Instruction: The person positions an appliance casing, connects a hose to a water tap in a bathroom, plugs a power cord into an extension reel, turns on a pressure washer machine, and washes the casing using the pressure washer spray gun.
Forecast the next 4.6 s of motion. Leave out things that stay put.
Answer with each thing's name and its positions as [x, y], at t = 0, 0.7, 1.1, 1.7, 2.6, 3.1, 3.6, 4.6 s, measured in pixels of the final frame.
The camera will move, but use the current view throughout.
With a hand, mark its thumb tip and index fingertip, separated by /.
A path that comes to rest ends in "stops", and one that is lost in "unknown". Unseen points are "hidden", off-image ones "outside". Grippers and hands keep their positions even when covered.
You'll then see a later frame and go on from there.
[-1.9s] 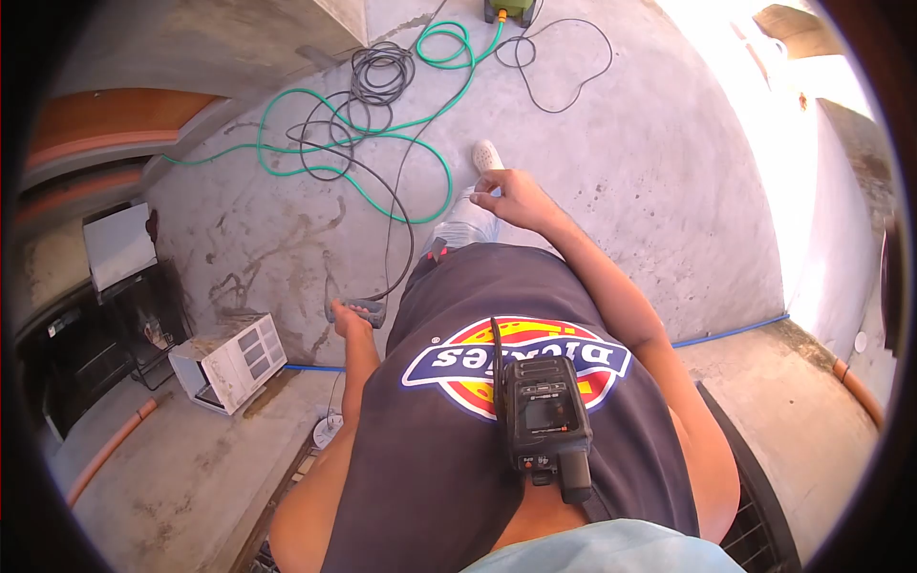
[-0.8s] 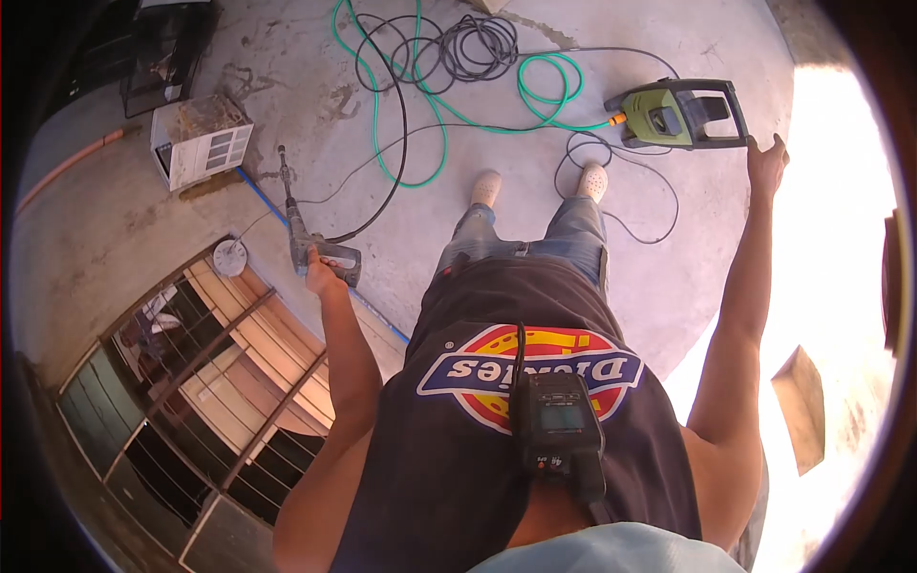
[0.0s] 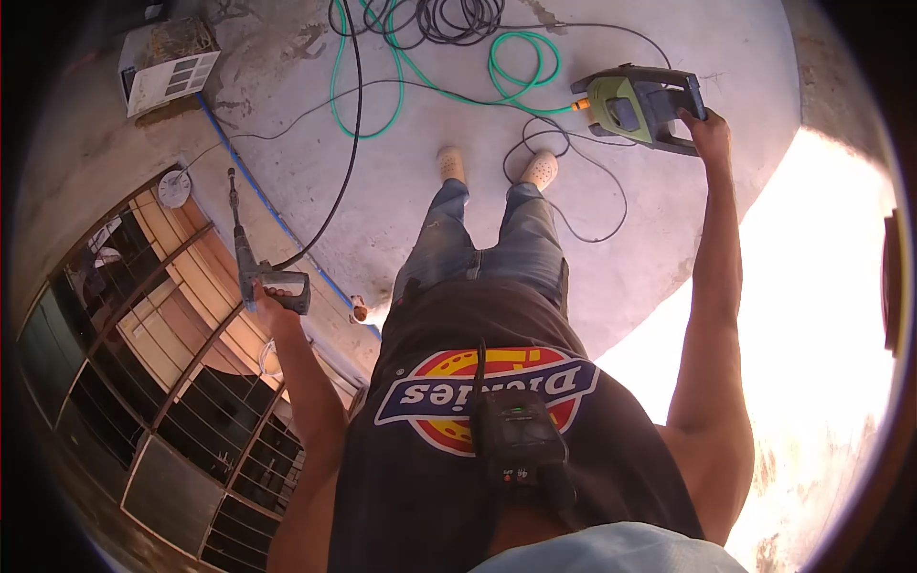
pressure washer spray gun: [255, 272] [270, 228] [285, 175] [270, 142] [264, 150] [275, 156] [279, 163] [253, 289]
green and black pressure washer machine: [635, 106] [652, 77] [654, 86] stops
left hand: [253, 279]/[264, 288] [267, 235]/[279, 246] [278, 188]/[289, 199] [256, 150]/[265, 161] [257, 161]/[269, 161] [265, 165]/[277, 163] [272, 176]/[284, 173] [265, 292]/[274, 288]
right hand: [683, 109]/[694, 119] [710, 70]/[731, 73] [627, 90]/[627, 97] [633, 79]/[636, 85] [638, 82]/[639, 91] [656, 93]/[651, 97] [646, 84]/[641, 89] [621, 119]/[627, 129]

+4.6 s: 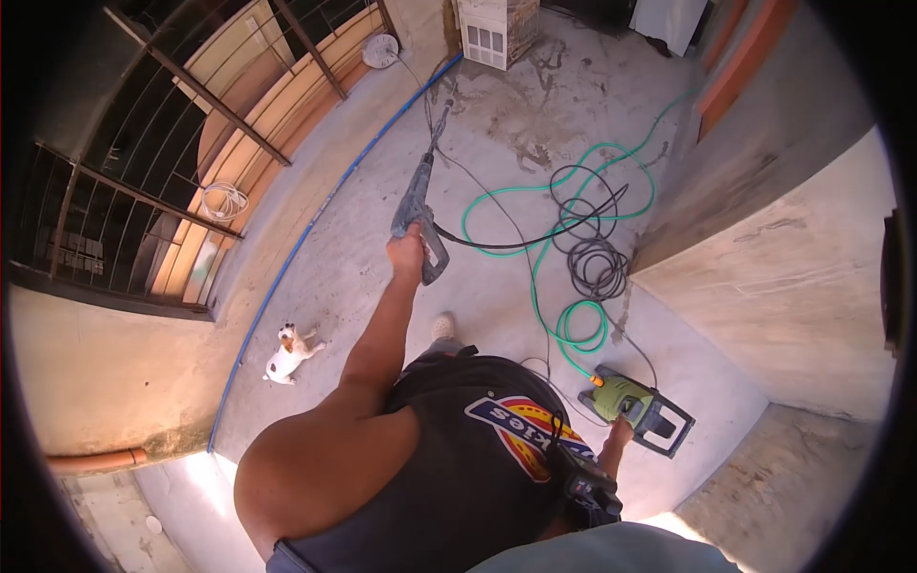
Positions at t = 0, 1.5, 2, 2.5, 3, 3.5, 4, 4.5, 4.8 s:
pressure washer spray gun: [415, 208] [382, 93] [404, 31] outside outside outside outside hidden hidden
left hand: [418, 223]/[420, 231] [388, 89]/[394, 102] [415, 26]/[416, 35] outside [377, 100]/[377, 113] [385, 65]/[381, 75] [393, 82]/[392, 95] [398, 82]/[401, 93] [396, 102]/[404, 113]
right hand: [620, 412]/[614, 418] [423, 100]/[427, 100] [412, 45]/[417, 41] outside outside outside outside outside [422, 36]/[424, 37]

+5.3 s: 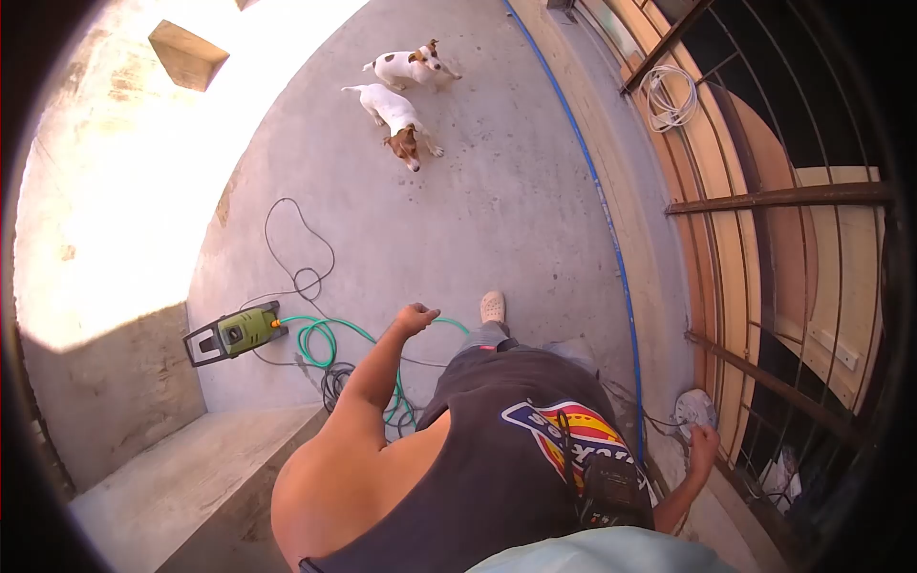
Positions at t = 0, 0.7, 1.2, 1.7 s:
left hand: [437, 312]/[426, 316] [389, 123]/[390, 139] outside/[362, 6] outside
right hand: [695, 430]/[696, 444] [611, 30]/[615, 36] outside outside

